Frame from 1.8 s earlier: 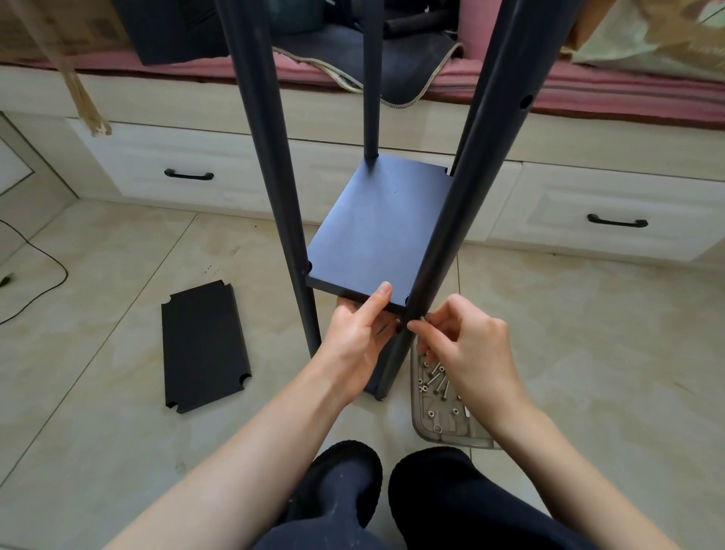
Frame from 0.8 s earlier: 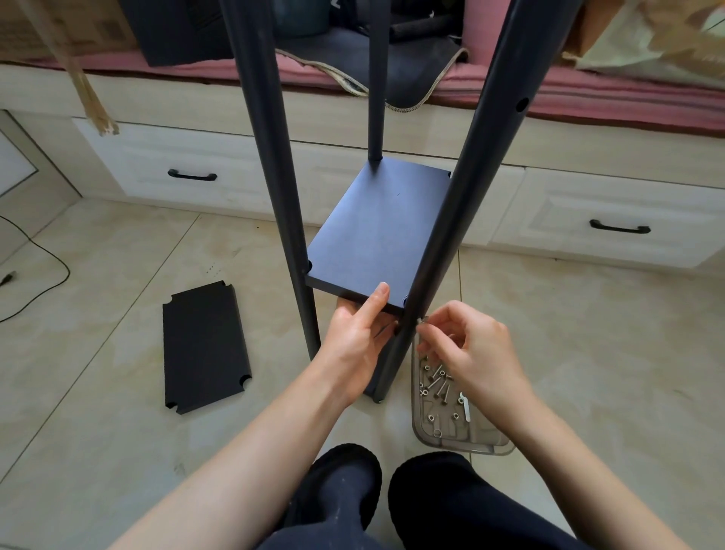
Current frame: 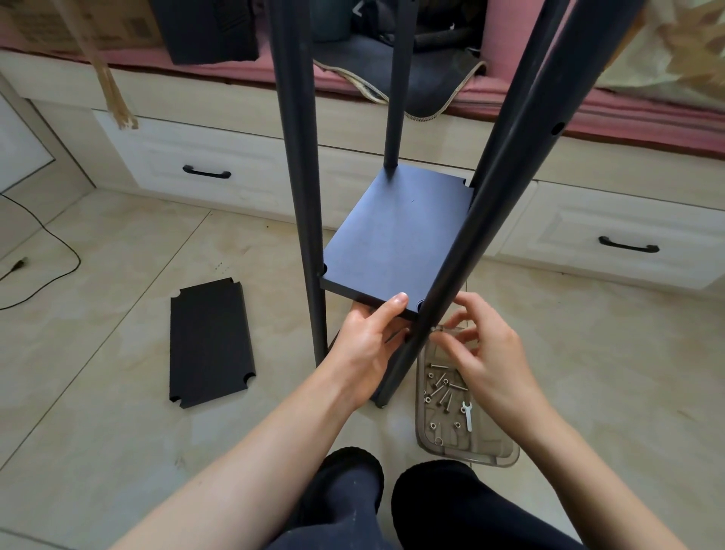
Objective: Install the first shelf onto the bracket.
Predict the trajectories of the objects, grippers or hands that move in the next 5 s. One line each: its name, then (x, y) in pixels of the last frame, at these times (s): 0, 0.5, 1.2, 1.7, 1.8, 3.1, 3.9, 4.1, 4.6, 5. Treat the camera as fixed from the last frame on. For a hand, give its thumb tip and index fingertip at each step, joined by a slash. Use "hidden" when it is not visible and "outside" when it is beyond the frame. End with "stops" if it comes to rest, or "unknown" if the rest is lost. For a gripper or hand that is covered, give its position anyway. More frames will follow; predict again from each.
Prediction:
black four-post shelf rack: (394, 238) (394, 238) (395, 233) (393, 233) (394, 233) (385, 227) (387, 218) (387, 216) (392, 222) (397, 224)
silver bolt: (435, 330) (428, 329) (429, 330) (426, 330) (429, 329) (419, 329) stops
left hand: (406, 297)/(408, 285) (377, 272)/(385, 266) (366, 270)/(366, 253) (363, 268)/(368, 256) (365, 268)/(368, 256) (374, 290)/(358, 309) (432, 320)/(416, 263) (431, 320)/(415, 268) (429, 320)/(415, 273) (429, 319)/(416, 267)
right hand: (430, 333)/(434, 301) (429, 332)/(416, 291) (429, 333)/(418, 298) (427, 333)/(419, 298) (429, 333)/(419, 298) (421, 332)/(414, 286) (444, 293)/(441, 257) (461, 296)/(454, 275) (458, 413)/(451, 420) (437, 423)/(440, 418)

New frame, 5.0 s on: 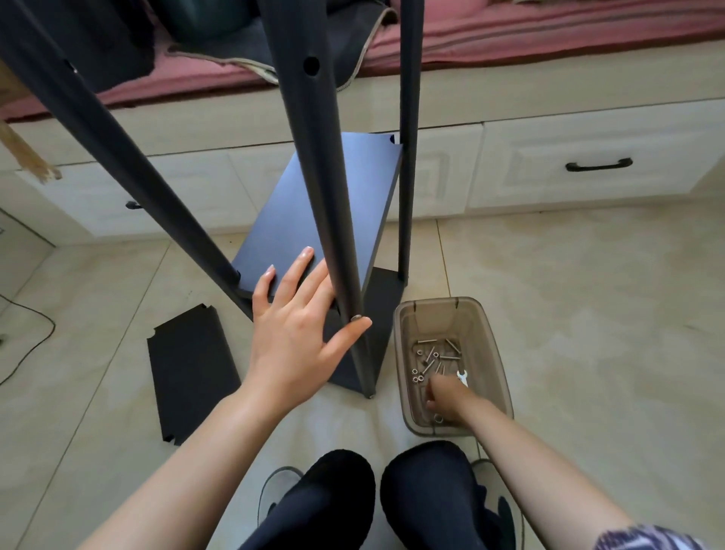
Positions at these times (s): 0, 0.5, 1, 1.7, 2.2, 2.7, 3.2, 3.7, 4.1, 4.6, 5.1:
black four-post shelf rack: (304, 215) (303, 216) (303, 212) (228, 223) (136, 279) (111, 353) (128, 379) (131, 388) (126, 387) (131, 386) (135, 388)
silver bolt: (357, 318) (358, 317) (357, 318) (278, 313) (156, 348) hidden hidden hidden hidden (138, 467) (144, 470)
left hand: (363, 309)/(342, 255) (364, 307)/(343, 256) (365, 310)/(346, 258) (279, 305)/(271, 255) (157, 341)/(137, 306) (129, 419)/(120, 390) (152, 448)/(140, 419) (150, 465)/(133, 523) (155, 462)/(119, 439) (140, 472)/(127, 400) (147, 471)/(146, 411)
right hand: (433, 400)/(435, 394) (435, 380)/(429, 374) (382, 304)/(374, 310) (302, 304)/(304, 319) (233, 321)/(234, 336) (191, 367)/(196, 378) (201, 387)/(208, 392) (201, 405)/(209, 408) (166, 364)/(171, 374) (109, 388)/(134, 385) (114, 382)/(137, 381)

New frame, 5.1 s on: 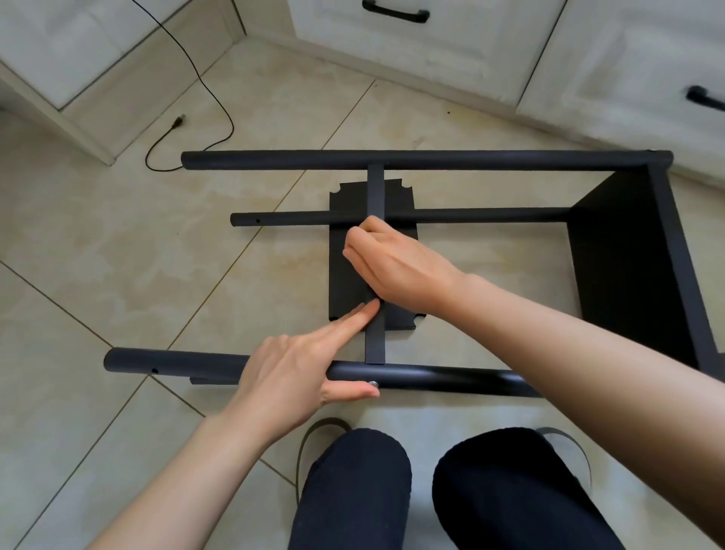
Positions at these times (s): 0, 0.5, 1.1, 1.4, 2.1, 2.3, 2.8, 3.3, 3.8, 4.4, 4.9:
small silver nut: hidden hidden (400, 326) (391, 354) (378, 358) hidden hidden hidden hidden hidden hidden
left hand: (385, 393)/(378, 304) (382, 398)/(377, 307) (391, 394)/(387, 335) (390, 395)/(385, 337) (390, 394)/(389, 335) (392, 394)/(390, 335) (391, 395)/(389, 335) (387, 397)/(391, 336) (388, 396)/(390, 336) (388, 395)/(390, 333) (383, 401)/(384, 288)
right hand: (348, 246)/(365, 256) (355, 221)/(359, 240) (395, 319)/(406, 345) (394, 352)/(393, 355) (370, 360)/(378, 359) (371, 359)/(378, 357) (370, 361)/(379, 365) (369, 364)/(382, 363) (369, 364)/(383, 368) (370, 365)/(378, 366) (373, 366)/(381, 373)

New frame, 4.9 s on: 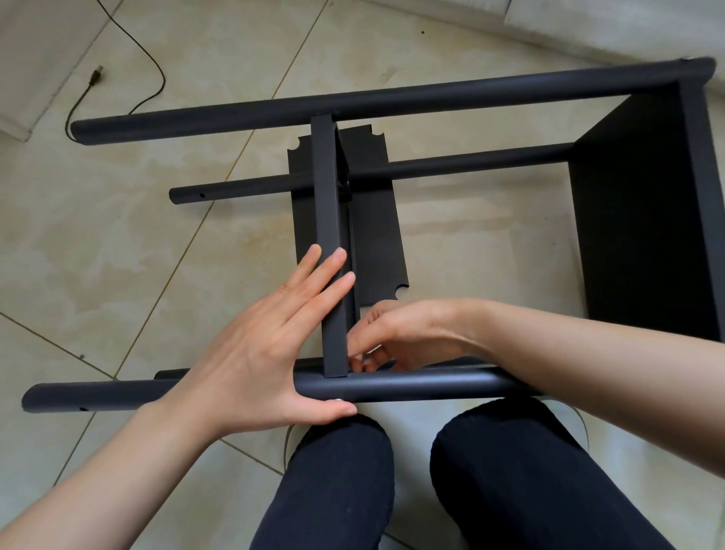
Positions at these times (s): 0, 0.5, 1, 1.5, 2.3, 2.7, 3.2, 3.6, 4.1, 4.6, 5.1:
black four-post shelf rack: (330, 242) (333, 238) (333, 237) (333, 238) (334, 237) (334, 237) (333, 237) (334, 238) (334, 244) (333, 256) (334, 249)
left hand: (358, 405)/(349, 271) (360, 397)/(352, 264) (361, 395)/(353, 265) (361, 395)/(353, 265) (360, 397)/(355, 265) (360, 395)/(354, 264) (360, 396)/(352, 266) (360, 396)/(354, 265) (358, 406)/(343, 284) (283, 439)/(278, 425) (292, 345)/(310, 340)
right hand: (344, 365)/(354, 372) (347, 356)/(356, 365) (340, 355)/(353, 367) (340, 355)/(346, 366) (343, 355)/(354, 366) (342, 355)/(350, 364) (347, 357)/(362, 363) (346, 355)/(355, 366) (382, 359)/(368, 365) (400, 383)/(398, 363) (404, 374)/(397, 359)

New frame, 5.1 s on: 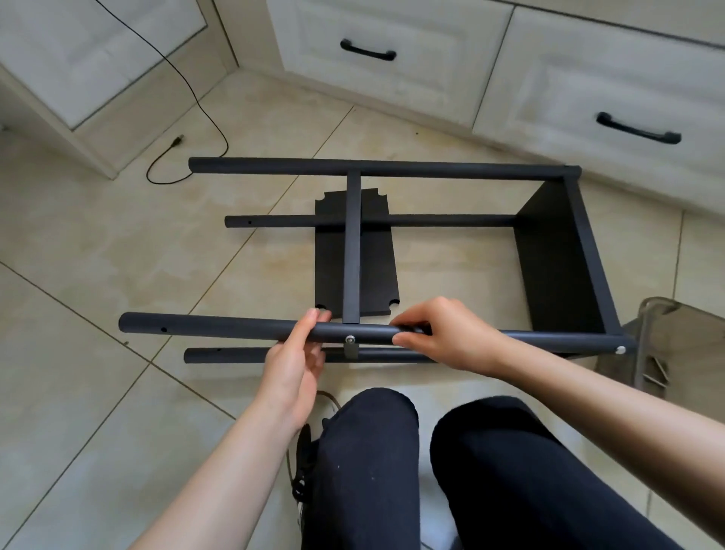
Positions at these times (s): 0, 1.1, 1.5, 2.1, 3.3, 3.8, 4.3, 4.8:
black four-post shelf rack: (352, 249) (598, 47) outside (631, 105) outside outside outside outside
silver bolt: (350, 339) (556, 188) (627, 253) (521, 278) hidden hidden hidden hidden
left hand: (317, 312)/(329, 312) (615, 79)/(574, 40) (687, 148)/(655, 150) (640, 195)/(615, 199) (612, 68)/(626, 27) (541, 151)/(549, 122) (497, 206)/(470, 222) outside
right hand: (393, 335)/(388, 330) (566, 250)/(543, 223) outside outside outside outside outside outside

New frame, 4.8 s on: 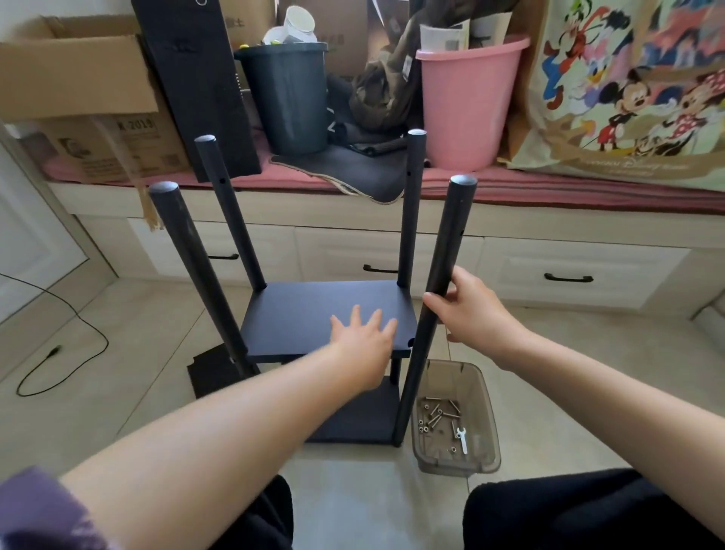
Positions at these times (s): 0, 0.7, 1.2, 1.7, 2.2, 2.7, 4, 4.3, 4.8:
left hand: (369, 367)/(387, 322) (349, 354)/(390, 305) (345, 356)/(389, 311) (395, 377)/(378, 322) (416, 368)/(374, 334) (410, 355)/(375, 323) (405, 353)/(379, 335) (408, 355)/(380, 335) (410, 358)/(381, 323)
right hand: (425, 290)/(423, 280) (425, 297)/(421, 280) (413, 300)/(412, 281) (408, 302)/(411, 289) (405, 303)/(416, 296) (454, 340)/(453, 327) (446, 433)/(434, 429) (440, 422)/(433, 425) (444, 359)/(442, 357)

